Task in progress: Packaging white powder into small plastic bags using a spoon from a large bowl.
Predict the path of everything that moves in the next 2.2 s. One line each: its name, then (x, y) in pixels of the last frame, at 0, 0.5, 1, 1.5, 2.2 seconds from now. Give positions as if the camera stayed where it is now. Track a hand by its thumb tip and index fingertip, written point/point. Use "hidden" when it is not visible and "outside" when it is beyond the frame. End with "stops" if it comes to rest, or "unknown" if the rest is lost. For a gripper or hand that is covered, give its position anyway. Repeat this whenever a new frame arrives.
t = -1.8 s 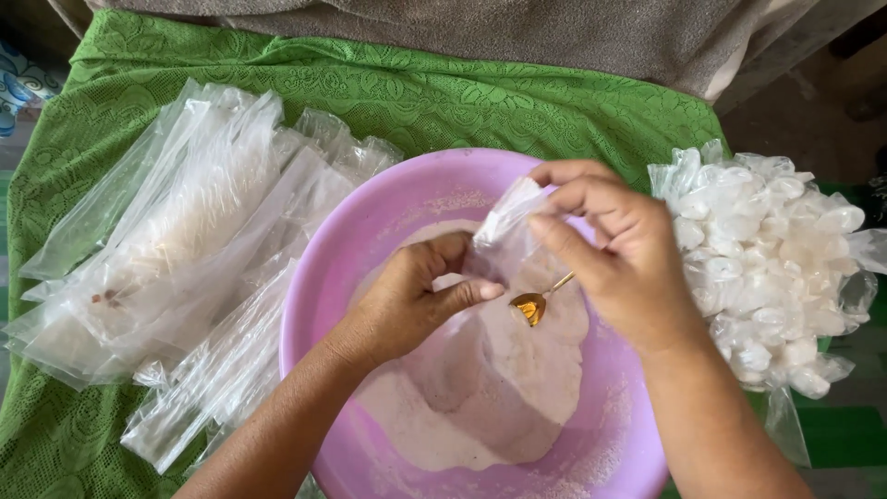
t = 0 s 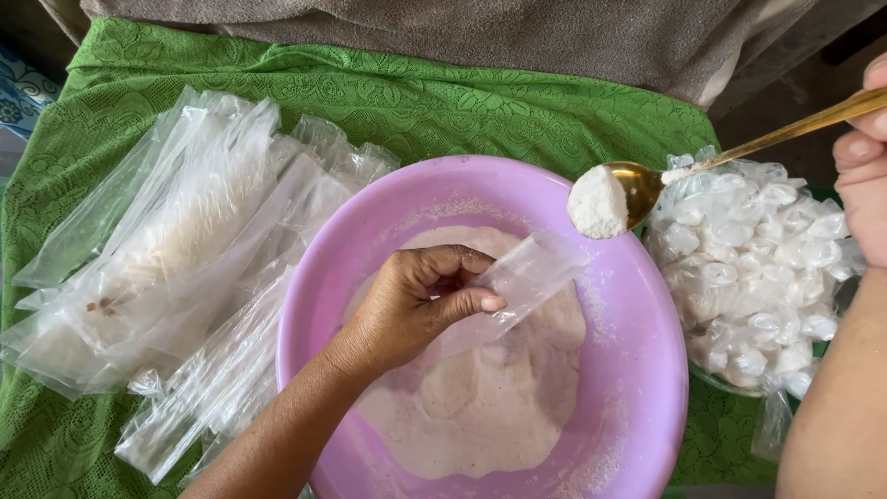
long golden spoon: (728, 155) (723, 172) (716, 193) (586, 239) (586, 239)
small clear plastic bag: (510, 287) (508, 283) (494, 271) (500, 267) (532, 222)
left hand: (499, 302)/(504, 288) (498, 297)/(503, 287) (495, 283)/(498, 275) (500, 282)/(497, 281) (536, 290)/(534, 277)

